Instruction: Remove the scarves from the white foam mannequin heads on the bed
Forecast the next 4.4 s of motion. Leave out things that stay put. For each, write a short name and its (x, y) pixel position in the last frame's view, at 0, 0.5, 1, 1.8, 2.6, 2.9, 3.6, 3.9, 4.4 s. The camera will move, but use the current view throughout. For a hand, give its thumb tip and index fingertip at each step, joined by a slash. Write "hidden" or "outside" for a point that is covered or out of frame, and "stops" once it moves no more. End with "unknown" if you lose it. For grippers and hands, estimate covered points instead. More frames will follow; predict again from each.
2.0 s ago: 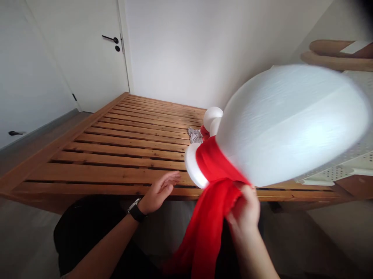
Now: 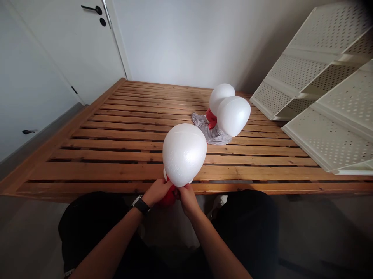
bright red scarf: (170, 195) (170, 199) (168, 182) (169, 185) (168, 189) (169, 188) (165, 184) (169, 188) (175, 193)
left hand: (177, 179)/(175, 193) (175, 177)/(175, 185) (166, 173)/(167, 170) (178, 179)/(177, 182) (171, 188)/(176, 185) (177, 190)/(177, 192) (156, 182)/(158, 183) (166, 189)/(169, 188) (166, 189)/(169, 188)
right hand: (173, 184)/(176, 191) (173, 186)/(176, 193) (191, 179)/(193, 184) (171, 187)/(172, 196) (181, 187)/(183, 191) (180, 186)/(182, 193) (196, 185)/(197, 190) (179, 199)/(168, 206) (183, 192)/(184, 202)

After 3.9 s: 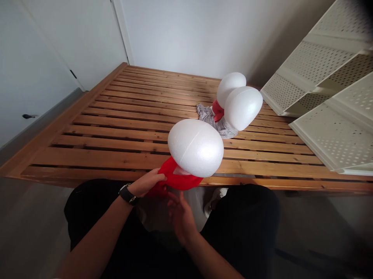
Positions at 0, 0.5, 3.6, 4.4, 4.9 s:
white foam mannequin head: (195, 148) (195, 148) (189, 155) (130, 82) hidden
bright red scarf: (173, 178) (180, 183) (199, 139) stops
left hand: (170, 180)/(173, 179) (170, 179)/(173, 179) (185, 183)/(177, 166) (145, 105)/(133, 99) unknown
right hand: (182, 190)/(171, 195) (187, 183)/(188, 193) (194, 173)/(191, 162) (182, 173)/(181, 164) (184, 173)/(182, 163)

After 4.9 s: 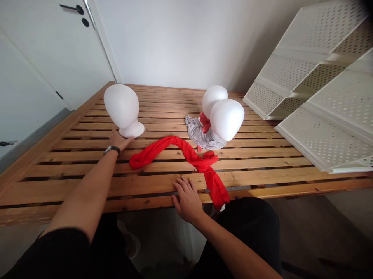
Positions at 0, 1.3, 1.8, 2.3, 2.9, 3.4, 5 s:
white foam mannequin head: (227, 120) (251, 109) (242, 125) (216, 172) (157, 197) stops
gray scarf: (203, 137) (215, 135) (209, 169) (196, 244) (235, 239) (234, 243) (170, 221)
right hand: (175, 195)/(173, 183) (235, 126)/(236, 128) unknown

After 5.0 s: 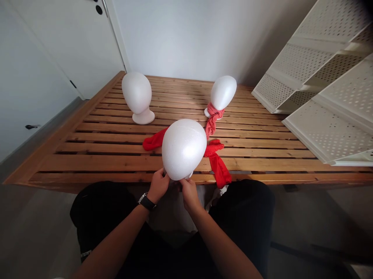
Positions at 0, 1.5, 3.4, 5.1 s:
white foam mannequin head: (184, 150) (184, 150) (184, 150) (95, 118)
gray scarf: (178, 192) (181, 173) (220, 141) (199, 142)
left hand: (173, 170)/(172, 175) (153, 160)/(155, 160) (143, 124)/(141, 122) (116, 139)/(106, 131)
right hand: (177, 177)/(178, 184) (215, 167)/(217, 175) (234, 113)/(231, 117) (179, 191)/(173, 172)

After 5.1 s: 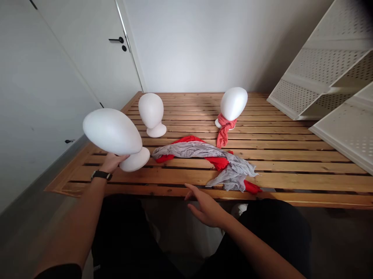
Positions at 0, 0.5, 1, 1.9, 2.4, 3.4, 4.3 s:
white foam mannequin head: (115, 136) (122, 135) (127, 134) (134, 131) (138, 129) stops
white foam mannequin head: (233, 105) (233, 105) (233, 105) (233, 105) (240, 103) (277, 90) (190, 156)
coral pink scarf: (224, 129) (224, 129) (224, 129) (224, 129) (226, 139) (233, 171) (188, 199)
right hand: (190, 208)/(184, 186) (191, 215)/(182, 193) (193, 218)/(183, 196) (218, 149)/(217, 153) unknown

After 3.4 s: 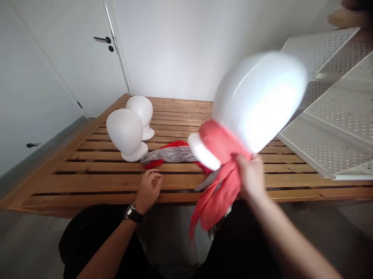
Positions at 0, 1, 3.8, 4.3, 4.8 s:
white foam mannequin head: (256, 105) (182, 161) (166, 174) (93, 168) (105, 166)
coral pink scarf: (223, 174) (180, 204) (196, 156) stops
left hand: (161, 178)/(162, 178) (181, 190)/(181, 193) (179, 200)/(167, 187) (126, 179)/(118, 172) (133, 191)/(111, 186)
right hand: (232, 152)/(232, 151) (182, 189)/(186, 184) (188, 212)/(181, 183) (186, 216)/(175, 193) (189, 210)/(178, 192)

